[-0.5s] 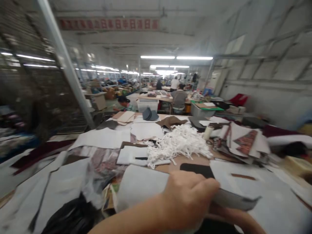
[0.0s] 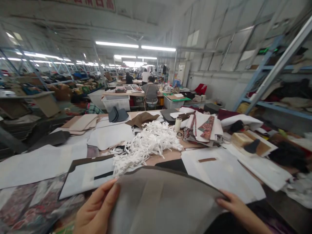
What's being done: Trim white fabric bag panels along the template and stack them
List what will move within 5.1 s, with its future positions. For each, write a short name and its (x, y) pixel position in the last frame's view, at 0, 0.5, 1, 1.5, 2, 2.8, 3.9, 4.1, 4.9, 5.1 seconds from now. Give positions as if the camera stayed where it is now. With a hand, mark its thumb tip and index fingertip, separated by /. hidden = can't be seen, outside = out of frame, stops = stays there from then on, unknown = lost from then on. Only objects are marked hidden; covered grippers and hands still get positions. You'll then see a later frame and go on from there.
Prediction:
white fabric panel with dark grey edge: (165, 203) (171, 187) (168, 193) (172, 192) (171, 190) (173, 189) (175, 191) stops
right hand: (212, 197)/(208, 194) (192, 161)/(192, 161) (190, 168)/(188, 167) (193, 170)/(189, 170) (192, 171)/(188, 168) (196, 174)/(193, 172) (189, 167)/(186, 166) (189, 167)/(187, 168) (188, 171)/(184, 169) (190, 169)/(187, 169)

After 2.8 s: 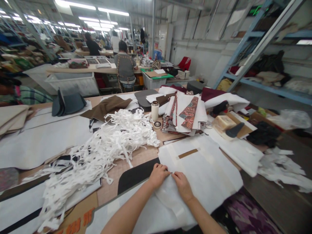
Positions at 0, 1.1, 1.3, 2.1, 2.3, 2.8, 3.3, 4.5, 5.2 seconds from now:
white fabric panel with dark grey edge: (144, 208) (148, 207) (148, 208) (147, 210) (145, 210) (140, 211) (145, 209) (142, 215) (142, 212)
left hand: (168, 175)/(171, 174) (157, 172)/(158, 172) (158, 174)/(159, 174) (155, 180)/(157, 175) (148, 183)/(150, 179) (145, 178)/(147, 175) (140, 183)/(143, 180) (112, 197)/(115, 194) (102, 201)/(103, 196)
right hand: (175, 178)/(171, 175) (168, 168)/(163, 167) (167, 169)/(164, 170) (165, 175)/(160, 173) (168, 173)/(164, 173) (157, 175)/(152, 173) (156, 177)/(152, 176) (134, 186)/(131, 187) (108, 193)/(108, 193)

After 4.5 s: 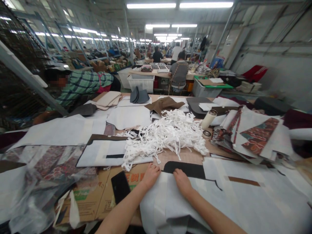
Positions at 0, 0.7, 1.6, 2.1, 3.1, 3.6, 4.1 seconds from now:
white fabric panel with dark grey edge: (180, 205) (180, 202) (180, 202) (181, 201) (120, 204) hidden outside
white fabric panel with black edge: (10, 189) (10, 189) (10, 189) (10, 189) (10, 189) (3, 197) outside
left hand: (159, 173)/(160, 173) (152, 172)/(152, 169) (148, 180)/(151, 176) (151, 173)/(153, 172) (119, 224)/(129, 196) unknown
right hand: (177, 176)/(173, 176) (157, 169)/(155, 169) (157, 171)/(153, 167) (156, 175)/(153, 172) unknown

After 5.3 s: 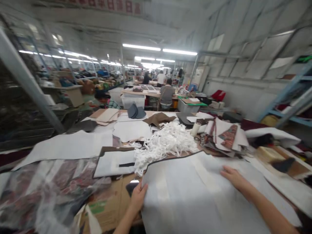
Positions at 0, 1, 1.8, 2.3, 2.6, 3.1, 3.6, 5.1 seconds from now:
white fabric panel with black edge: (195, 198) (184, 197) (184, 195) (185, 195) (184, 195) (186, 197) (185, 195) (181, 198)
left hand: (149, 183)/(150, 180) (200, 172)/(201, 173) (200, 171)/(201, 170) (203, 171)/(204, 171) (204, 172)/(204, 173) (200, 172)/(202, 172) (191, 168)/(192, 169) (167, 175)/(167, 175)
right hand: (222, 170)/(220, 167) (206, 173)/(202, 172) (205, 174)/(201, 170) (208, 176)/(204, 174) (208, 177)/(204, 174) (209, 178)/(203, 174) (201, 170)/(196, 168) (173, 175)/(169, 173)

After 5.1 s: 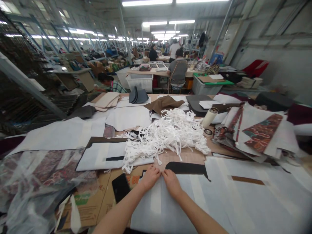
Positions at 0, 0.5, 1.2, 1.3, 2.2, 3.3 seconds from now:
left hand: (159, 175)/(160, 175) (152, 175)/(153, 176) (141, 178)/(144, 175) (141, 179)/(144, 175) (142, 180)/(144, 174) (143, 178)/(146, 173)
right hand: (167, 176)/(162, 173) (157, 176)/(154, 175) (149, 172)/(147, 172) (148, 174)/(146, 174) (148, 177)/(143, 173) (158, 176)/(154, 175)

